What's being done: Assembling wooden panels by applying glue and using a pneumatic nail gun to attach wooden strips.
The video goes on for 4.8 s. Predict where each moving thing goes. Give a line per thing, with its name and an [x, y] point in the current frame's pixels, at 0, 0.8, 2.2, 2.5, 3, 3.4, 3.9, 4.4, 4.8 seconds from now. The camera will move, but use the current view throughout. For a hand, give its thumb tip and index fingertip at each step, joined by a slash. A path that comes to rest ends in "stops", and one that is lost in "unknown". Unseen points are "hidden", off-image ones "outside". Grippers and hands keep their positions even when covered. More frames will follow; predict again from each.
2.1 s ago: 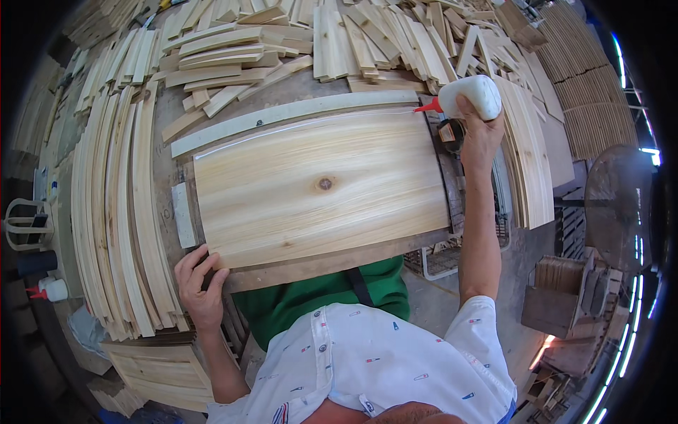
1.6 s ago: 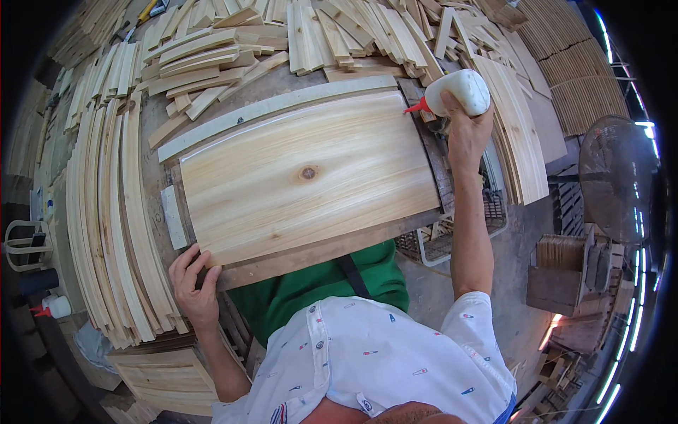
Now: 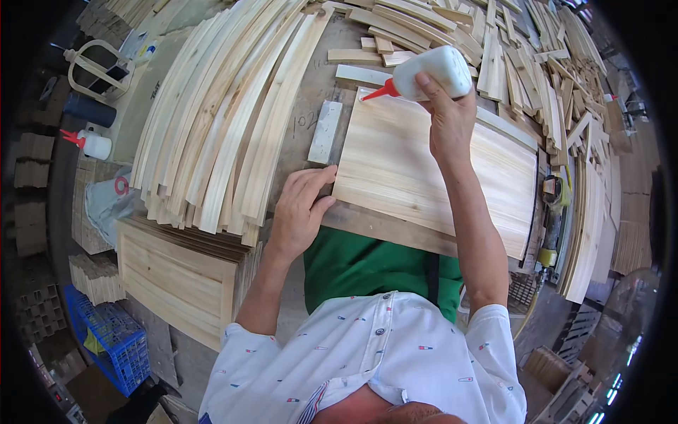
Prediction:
white glue bottle with red nozzle: [429, 75] [420, 178] [565, 286] [566, 213] [474, 84] [476, 77] stops
long wooden strip with a dark knot at its end: hidden hidden hidden hidden hidden [285, 99] [323, 76] [446, 187] [397, 119]
left hand: [331, 199]/[334, 167] [329, 196]/[333, 164] [283, 183]/[284, 155] [241, 147]/[233, 117] [227, 127]/[219, 105] [295, 109]/[286, 90] [288, 154]/[275, 125] [371, 221]/[374, 198] [398, 112]/[393, 91]
right hand: [421, 78]/[439, 64] [410, 189]/[440, 155] [569, 290]/[576, 277] [578, 216]/[570, 196] [476, 84]/[472, 70] [437, 97]/[435, 82] [479, 147]/[472, 136] [516, 166]/[505, 156] [522, 206]/[505, 195]

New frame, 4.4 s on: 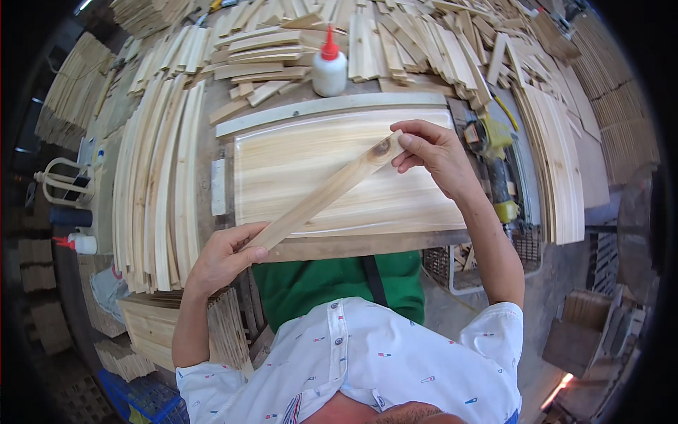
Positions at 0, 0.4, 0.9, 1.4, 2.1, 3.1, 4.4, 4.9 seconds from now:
olive-green pneumatic nail gun: [494, 161] [494, 161] [494, 161] [494, 161] [495, 151] [488, 126] [277, 122] [279, 123]
long wooden strip with a dark knot at its end: [326, 193] [225, 167] [306, 152] [338, 150] [334, 114] [341, 118] [334, 117] [332, 117]
left hand: [265, 250]/[271, 228] [216, 164]/[218, 146] [292, 162]/[292, 152] [337, 161]/[353, 141] [359, 120]/[365, 110] [367, 121]/[374, 110] [235, 143]/[233, 137] [234, 144]/[232, 138]
right hand: [401, 134]/[390, 129] [423, 172]/[404, 169] [434, 177]/[424, 169] [467, 157]/[455, 154] [490, 171]/[503, 157] [487, 118]/[491, 123] [294, 118]/[308, 118] [293, 116]/[308, 119]

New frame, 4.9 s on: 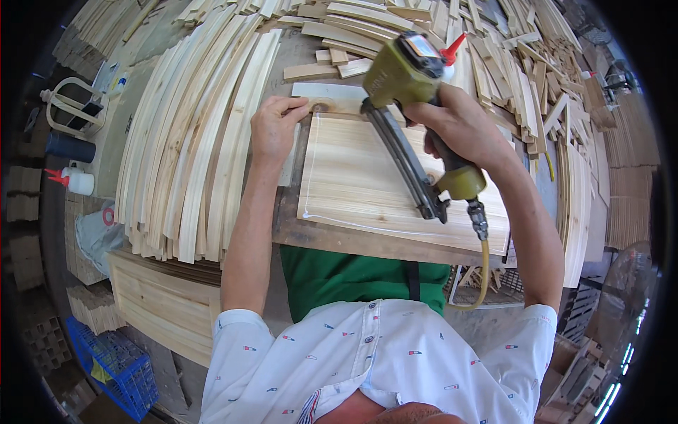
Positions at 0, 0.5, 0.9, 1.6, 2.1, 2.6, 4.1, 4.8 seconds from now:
olive-green pneumatic nail gun: [418, 117] [496, 147] [517, 161] [518, 157] [517, 158] [518, 160] [554, 211] [554, 214]
short wooden strip: hidden hidden hidden hidden [367, 55] [358, 119] [309, 141] [309, 155]
left hand: [305, 108]/[303, 99] [301, 106]/[300, 98] [297, 108]/[297, 100] [370, 69]/[378, 59] [387, 59]/[384, 58] [342, 151]/[345, 139] [355, 151]/[349, 129] [473, 103]/[465, 87]
right hand: [414, 111]/[419, 117] [490, 137]/[490, 140] [514, 151]/[513, 157] [511, 151]/[509, 154] [509, 150]/[509, 154] [510, 150]/[509, 153] [550, 200]/[547, 205] [549, 208]/[546, 209]

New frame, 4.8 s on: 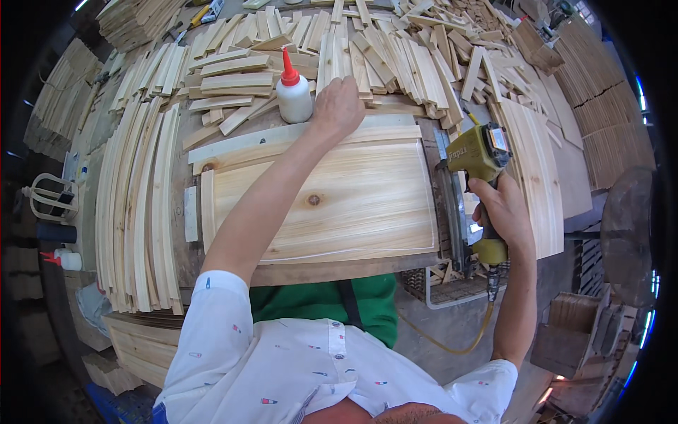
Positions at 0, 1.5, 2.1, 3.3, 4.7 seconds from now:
olive-green pneumatic nail gun: [475, 185] [470, 184] [472, 184] [473, 170] [488, 264]
short wooden strip: [339, 66] [336, 166] [402, 193] [425, 185] [426, 190]
left hand: [363, 102]/[352, 89] [331, 167]/[320, 156] [411, 201]/[399, 173] [429, 240]/[427, 185] [360, 197]/[356, 173]
right hand: [474, 180]/[477, 182] [472, 179]/[475, 186] [471, 177]/[474, 188] [472, 165]/[474, 169] [492, 261]/[493, 256]

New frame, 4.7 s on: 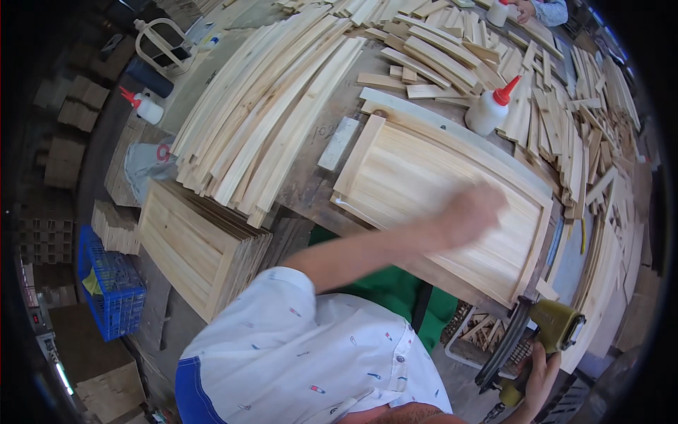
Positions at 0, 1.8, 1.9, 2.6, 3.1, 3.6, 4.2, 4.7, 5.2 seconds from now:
olive-green pneumatic nail gun: [535, 344] [538, 344] [544, 332] [545, 328] [545, 334] [531, 348] [552, 328] [551, 306] [549, 308]
long pale wooden strip: [300, 125] [356, 97] [389, 131] [438, 265] [441, 262] [433, 258] [434, 257] [420, 254] [408, 251]
left hand: [490, 228]/[499, 207] [349, 111]/[346, 93] [369, 146]/[372, 127] [441, 277]/[462, 274] [449, 278]/[469, 273] [448, 278]/[468, 274] [434, 277]/[460, 254] [423, 274]/[449, 237] [425, 276]/[448, 238]
right hand: [540, 344]/[541, 340] [541, 346]/[540, 349] [547, 333]/[543, 337] [546, 329]/[544, 330] [545, 337]/[543, 338] [527, 353]/[527, 353] [560, 329]/[552, 336] [568, 301]/[557, 310] [566, 305]/[557, 312]

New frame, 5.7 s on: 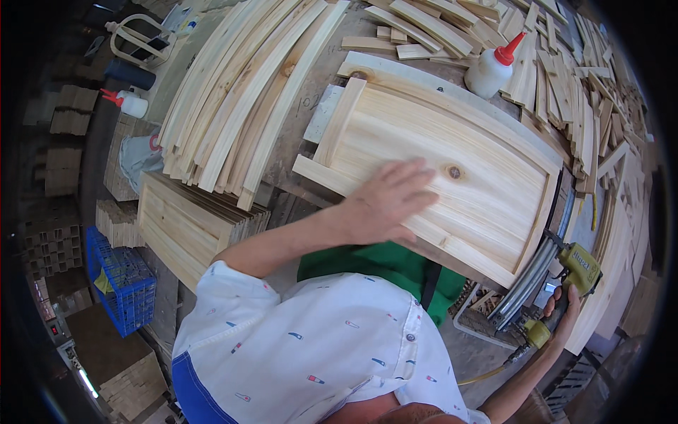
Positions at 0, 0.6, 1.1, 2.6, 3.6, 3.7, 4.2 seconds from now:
olive-green pneumatic nail gun: [556, 286] [520, 169] [399, 76] [423, 211] [502, 298] [500, 296] [541, 297]
long pale wooden strip: [408, 222] [384, 206] [373, 202] [368, 194] [408, 215] [408, 215] [412, 220]
left hand: [410, 241]/[433, 195] [330, 195]/[340, 151] [335, 198]/[346, 153] [337, 186]/[329, 123] [323, 183]/[320, 142] [323, 182]/[320, 141] [318, 185]/[314, 142]
right hand: [575, 283]/[565, 289] [530, 169]/[533, 172] [394, 73]/[407, 82] [421, 233]/[432, 226] [496, 313]/[500, 308] [497, 311]/[501, 308] [540, 309]/[544, 306]

